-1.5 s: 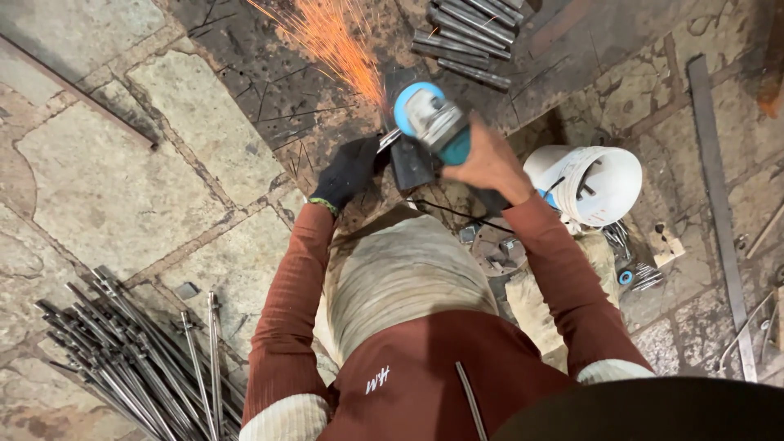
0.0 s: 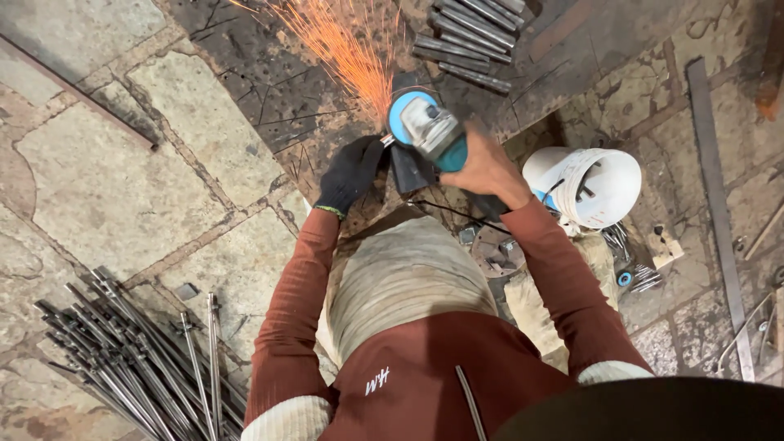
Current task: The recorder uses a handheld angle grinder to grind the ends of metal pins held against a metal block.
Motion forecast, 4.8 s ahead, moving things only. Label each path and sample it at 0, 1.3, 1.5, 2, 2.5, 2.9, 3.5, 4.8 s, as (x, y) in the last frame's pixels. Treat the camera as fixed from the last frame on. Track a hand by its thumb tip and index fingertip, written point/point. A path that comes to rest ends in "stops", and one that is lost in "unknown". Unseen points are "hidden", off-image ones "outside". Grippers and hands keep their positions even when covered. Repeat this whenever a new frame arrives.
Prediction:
teal angle grinder with blue disc: (441, 141) (483, 137) (474, 130) (461, 127) (446, 134) (450, 139) (458, 129) (448, 138)
short shiny steel pin: (388, 140) (400, 127) (396, 128) (392, 134) stops
right hand: (443, 174)/(454, 124) (471, 170)/(490, 125) (465, 163)/(481, 121) (454, 159)/(470, 101) (447, 166)/(463, 120) (449, 169)/(472, 118) (454, 161)/(469, 114) (448, 171)/(467, 123)

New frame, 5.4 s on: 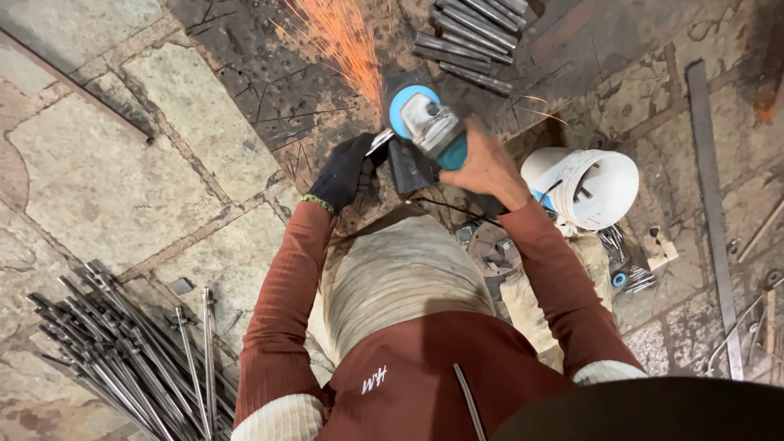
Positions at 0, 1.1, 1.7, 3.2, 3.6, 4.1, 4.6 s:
teal angle grinder with blue disc: (443, 140) (461, 169) (449, 166) (452, 156) (453, 154) (452, 164) (444, 169)
left hand: (367, 134)/(380, 148) (379, 151)/(386, 142) (385, 160)/(382, 137) (379, 154)/(388, 143) stops
right hand: (444, 174)/(465, 121) (453, 200)/(464, 157) (440, 198)/(450, 155) (440, 188)/(451, 151) (441, 187)/(448, 159) (444, 198)/(450, 165) (440, 202)/(445, 159)

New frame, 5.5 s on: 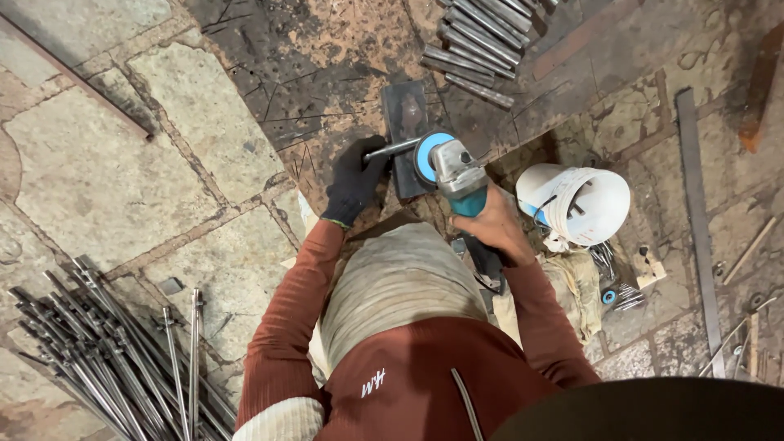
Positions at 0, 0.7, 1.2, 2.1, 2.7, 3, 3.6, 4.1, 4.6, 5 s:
teal angle grinder with blue disc: (463, 189) (450, 188) (445, 188) (444, 184) (439, 181) (440, 180) (452, 183) (443, 178) (444, 177) (456, 183)
short shiny steel pin: (396, 147) (394, 148) (391, 142) (393, 140) (390, 132) stops
left hand: (382, 154)/(381, 143) (384, 158)/(384, 143) (381, 148)/(385, 141) (380, 148)/(380, 137) (373, 136)/(376, 131) (367, 128)/(366, 138) (378, 144)/(374, 130) (374, 142)/(373, 129) (371, 135)/(366, 138) (380, 143)/(382, 128)
right hand: (453, 219)/(465, 182) (439, 217)/(453, 180) (436, 216)/(452, 169) (434, 213)/(452, 165) (429, 208)/(448, 165) (432, 206)/(448, 164) (442, 212)/(456, 174) (433, 206)/(447, 166) (434, 205)/(446, 166) (445, 210)/(457, 172)

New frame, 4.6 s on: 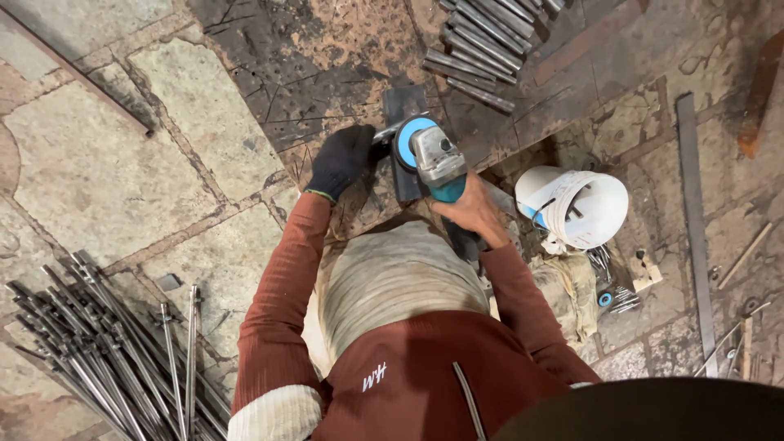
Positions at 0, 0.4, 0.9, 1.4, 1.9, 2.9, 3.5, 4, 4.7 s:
teal angle grinder with blue disc: (443, 176) (456, 182) (447, 177) (445, 176) (457, 184) (449, 181) (467, 179) (478, 194) (482, 198)
short shiny steel pin: (393, 129) (395, 129) (393, 135) (392, 133) (391, 135) (395, 140) (383, 131) (398, 151) (409, 159)
left hand: (372, 133)/(367, 137) (381, 142)/(382, 127) (375, 143)/(374, 131) (372, 136)/(369, 139) (376, 147)/(377, 132) (371, 141)/(370, 141) (363, 147)/(369, 146) (372, 170)/(376, 154) (378, 179)/(387, 170)
right hand: (434, 204)/(445, 165) (445, 208)/(457, 171) (437, 205)/(452, 163) (435, 206)/(448, 163) (447, 212)/(458, 174) (438, 209)/(448, 172) (454, 206)/(463, 176) (463, 222)/(471, 198) (466, 225)/(473, 207)

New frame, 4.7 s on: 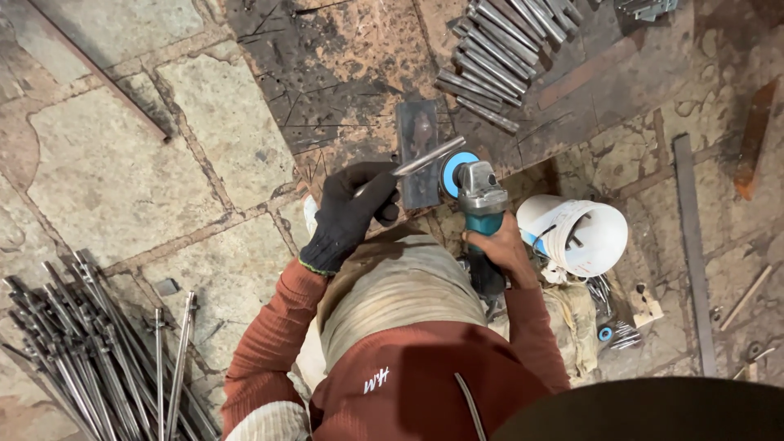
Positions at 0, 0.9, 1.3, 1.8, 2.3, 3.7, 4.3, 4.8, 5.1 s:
teal angle grinder with blue disc: (483, 209) (475, 165) (467, 162) (464, 158) (458, 157) (450, 169) (490, 176) (484, 203) (483, 206)
short shiny steel pin: (416, 163) (400, 156) stops
left hand: (386, 179)/(394, 173) (388, 160)/(393, 166) (390, 162)/(391, 165) (392, 165)/(389, 163) (395, 161)/(389, 155) (396, 165)/(391, 155) (392, 172)/(387, 164) (386, 176)/(374, 163) (388, 179)/(374, 165)
right hand: (466, 235)/(474, 218) (464, 194)/(477, 159) (457, 191)/(470, 158) (456, 189)/(474, 159) (451, 188)/(465, 145) (447, 201)/(454, 176) (476, 205)/(485, 182) (467, 231)/(475, 212) (468, 235)/(476, 218)

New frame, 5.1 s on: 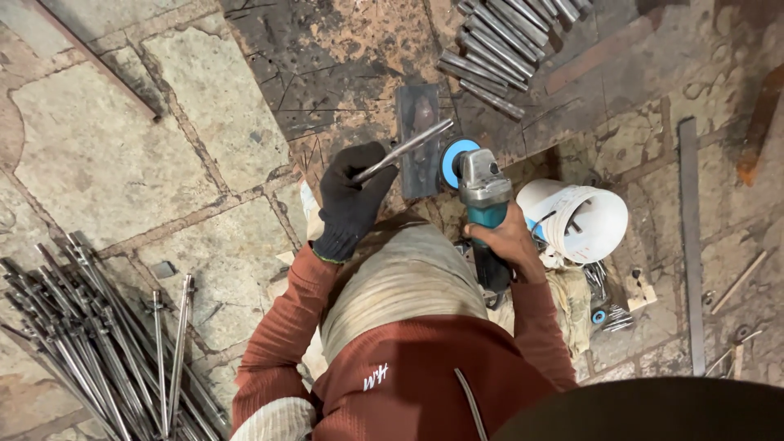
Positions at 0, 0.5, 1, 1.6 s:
short shiny steel pin: (403, 149) (403, 142) (407, 130) (403, 133)
left hand: (389, 173)/(375, 159) (391, 165)/(378, 151) (382, 155)/(388, 158) (380, 149)/(402, 168)

